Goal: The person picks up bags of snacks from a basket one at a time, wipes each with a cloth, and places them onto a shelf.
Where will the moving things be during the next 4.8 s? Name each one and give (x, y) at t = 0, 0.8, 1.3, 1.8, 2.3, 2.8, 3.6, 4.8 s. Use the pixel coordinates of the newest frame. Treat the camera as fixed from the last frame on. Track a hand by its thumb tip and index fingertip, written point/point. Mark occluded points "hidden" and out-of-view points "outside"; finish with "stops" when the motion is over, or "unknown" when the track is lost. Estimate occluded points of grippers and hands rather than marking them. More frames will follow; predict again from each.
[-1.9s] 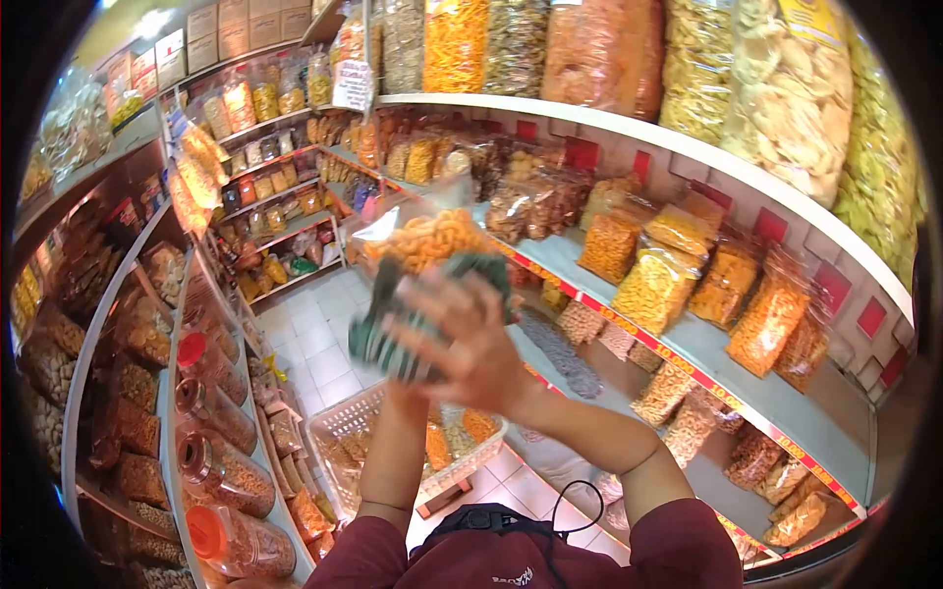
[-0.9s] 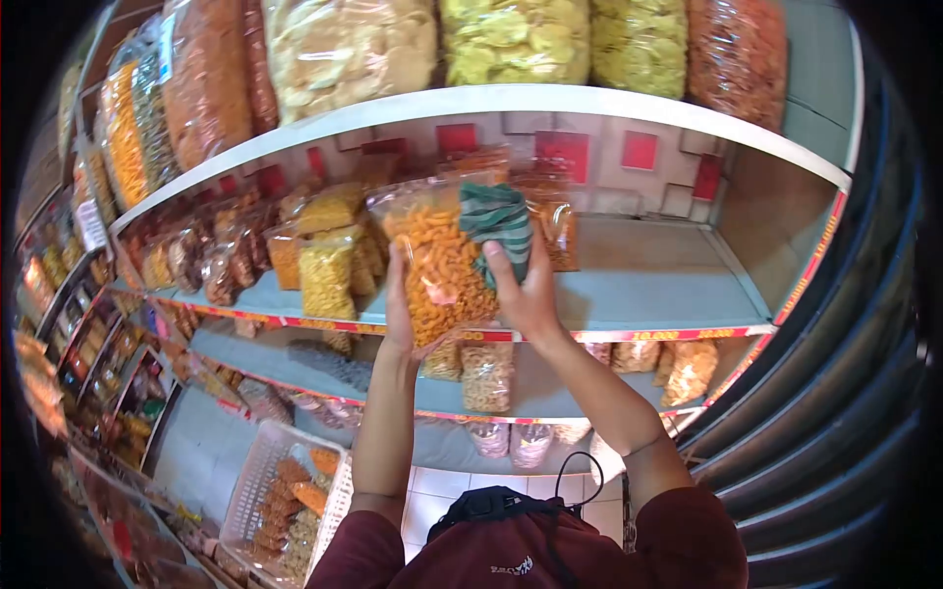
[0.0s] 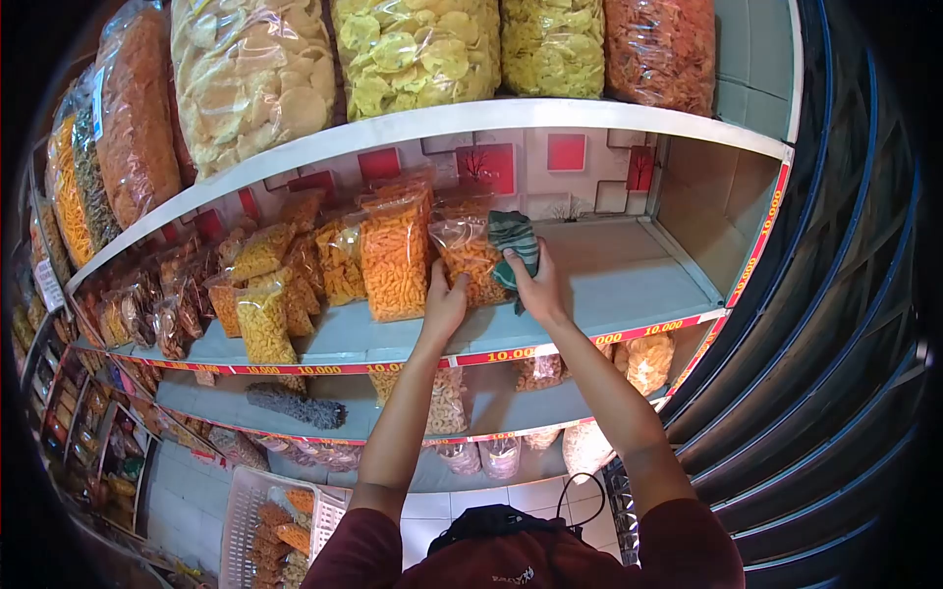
green striped cloth: (513, 243) (507, 260) (525, 242) (272, 347) (190, 485) (210, 508) (278, 520) (277, 511)
left hand: (464, 270)/(453, 255) (462, 276)/(446, 257) (456, 279)/(431, 253) (296, 552)/(369, 520) outside (185, 527)/(186, 519) (264, 557)/(271, 560) (261, 515)/(264, 517)
right hand: (510, 251)/(517, 243) (506, 269)/(517, 260) (518, 256)/(536, 242) (269, 365)/(276, 336) (195, 492)/(194, 478) (212, 515)/(219, 505) (272, 523)/(287, 522) (268, 499)/(278, 508)

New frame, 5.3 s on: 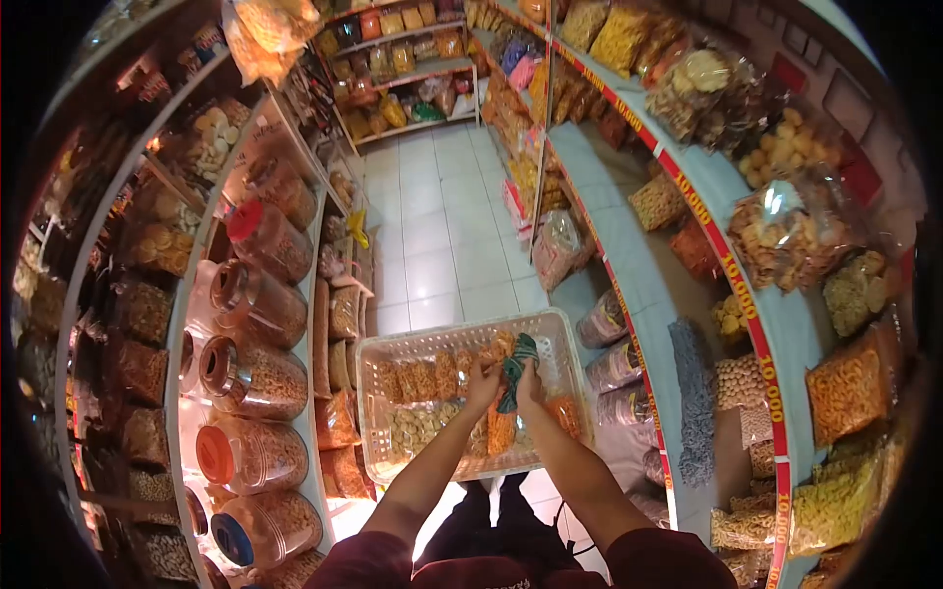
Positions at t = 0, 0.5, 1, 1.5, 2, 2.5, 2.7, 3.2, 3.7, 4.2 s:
green striped cloth: (517, 368) (486, 266) (409, 352) (368, 571) outside hidden hidden hidden hidden hidden
clear bag of golden-brown snacks: (498, 358) (432, 268) (298, 368) (480, 502) outside hidden hidden hidden hidden hidden
left hand: (495, 365)/(490, 360) (391, 295)/(435, 274) (216, 398)/(296, 348) (334, 506)/(453, 531) unknown
right hand: (528, 357)/(519, 365) (488, 290)/(480, 281) (338, 460)/(566, 264) (395, 573)/(357, 586) outside unknown

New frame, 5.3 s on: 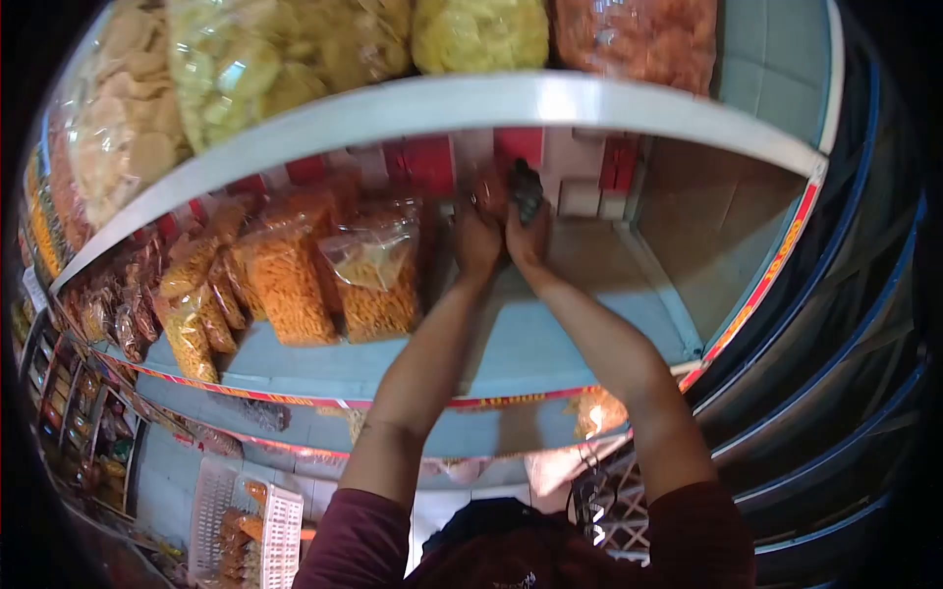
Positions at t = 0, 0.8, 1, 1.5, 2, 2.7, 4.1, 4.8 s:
green striped cloth: (526, 190) (494, 219) (491, 222) (482, 236) (483, 242) (486, 244) (476, 257) (124, 374)
clear bag of golden-brown snacks: (492, 191) (468, 216) (472, 209) (474, 209) (474, 208) (473, 207) (466, 214) (466, 214)
left hand: (483, 204)/(470, 189) (464, 229)/(446, 210) (473, 231)/(452, 215) (471, 244)/(446, 213) (481, 255)/(452, 223) (482, 263)/(449, 222) (494, 317)/(469, 291) (131, 432)/(122, 417)
right hand: (508, 199)/(531, 190) (486, 236)/(508, 214) (485, 238)/(503, 216) (484, 254)/(496, 229) (484, 261)/(495, 231) (489, 264)/(500, 238) (489, 260)/(485, 240) (127, 387)/(121, 351)

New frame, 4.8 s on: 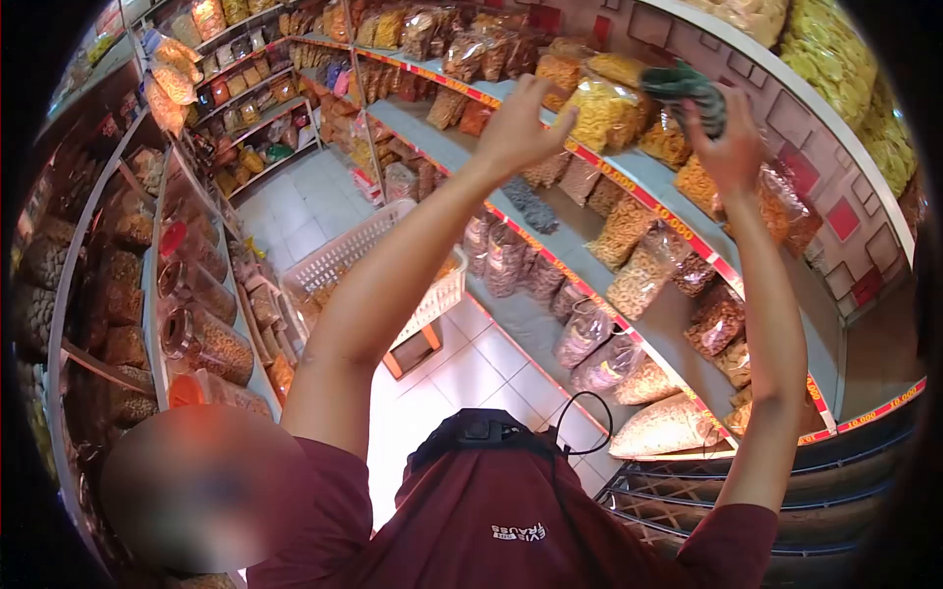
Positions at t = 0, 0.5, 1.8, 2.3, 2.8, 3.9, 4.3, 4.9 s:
green striped cloth: (687, 94) (387, 171) (388, 253) (381, 239) (355, 240) (239, 141) (258, 134) (345, 135)
clear bag of golden-brown snacks: hidden (361, 242) (379, 266) (377, 262) (359, 252) (255, 119) (292, 107) (406, 104)
left hand: (573, 113)/(558, 95) (359, 197)/(355, 206) (374, 248)/(377, 256) (363, 249)/(374, 252) (347, 256)/(357, 252) (214, 148)/(239, 115) (257, 139)/(278, 124) (346, 124)/(385, 104)
right hand: (685, 103)/(709, 87) (387, 180)/(406, 155) (387, 246)/(390, 259) (381, 236)/(386, 246) (357, 243)/(360, 237) (244, 157)/(245, 125) (261, 152)/(267, 117) (346, 165)/(333, 132)

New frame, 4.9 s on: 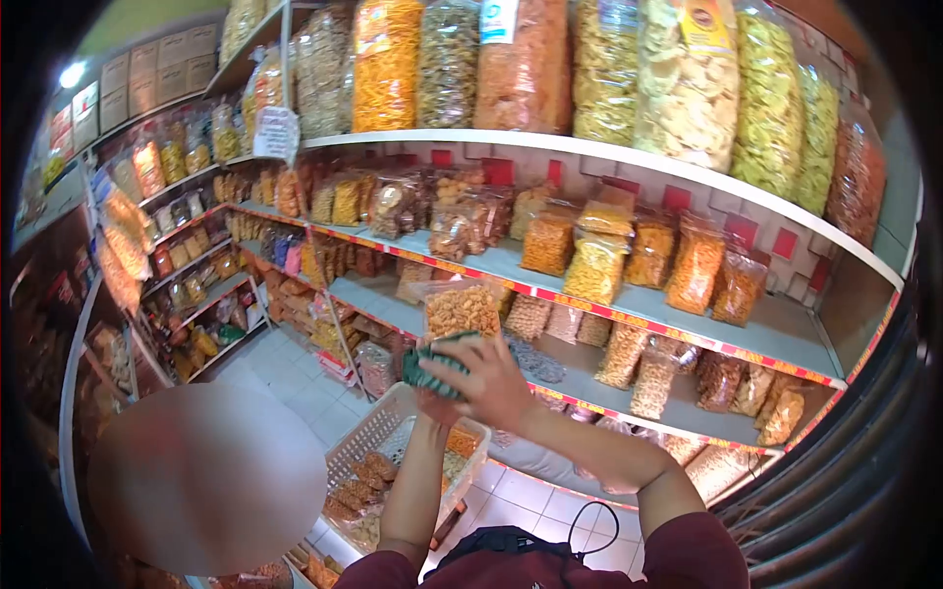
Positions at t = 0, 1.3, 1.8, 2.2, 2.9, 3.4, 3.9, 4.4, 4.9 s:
green striped cloth: (438, 367) (787, 370) (833, 313) (823, 284) (775, 274) (772, 277) (798, 251) (708, 255) (439, 346)
clear bag of golden-brown snacks: (461, 314) (791, 346) (821, 301) (803, 284) (758, 275) (757, 272) (773, 277) hidden hidden
left hand: (410, 346)/(444, 318) (759, 347)/(784, 351) (821, 311)/(821, 288) (793, 291)/(789, 273) (752, 280)/(746, 266) (753, 287)/(743, 266) (794, 268)/(776, 257) (689, 239)/(693, 237) (420, 332)/(429, 335)
right hand: (444, 397)/(428, 366) (778, 389)/(797, 359) (841, 307)/(828, 299) (825, 279)/(822, 283) (776, 275)/(779, 271) (773, 278)/(773, 280) (805, 259)/(801, 258) (720, 257)/(722, 220) (432, 378)/(431, 319)

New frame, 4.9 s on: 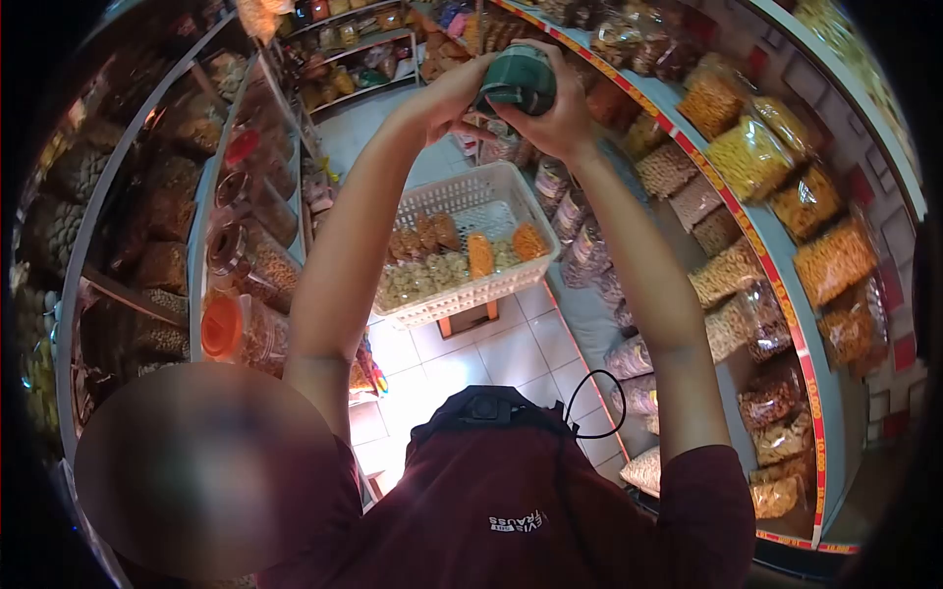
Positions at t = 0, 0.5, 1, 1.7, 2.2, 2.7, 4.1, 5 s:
green striped cloth: (519, 80) (446, 142) (463, 214) (449, 222) (444, 212) (371, 122) (475, 122) (834, 398)
clear bag of golden-brown snacks: (443, 231) (443, 231) (443, 231) (441, 226) (429, 211) (370, 115) (533, 97) (790, 389)
left hand: (501, 53)/(518, 73) (411, 138)/(416, 156) (431, 209)/(439, 224) (436, 216)/(447, 228) (426, 202)/(429, 207) (345, 129)/(371, 116) (484, 84)/(523, 73) (821, 345)/(834, 371)
right hand: (491, 105)/(518, 44) (435, 152)/(441, 138) (456, 200)/(477, 209) (450, 201)/(452, 216) (447, 190)/(443, 207) (365, 114)/(371, 110) (471, 161)/(460, 118) (819, 395)/(846, 397)

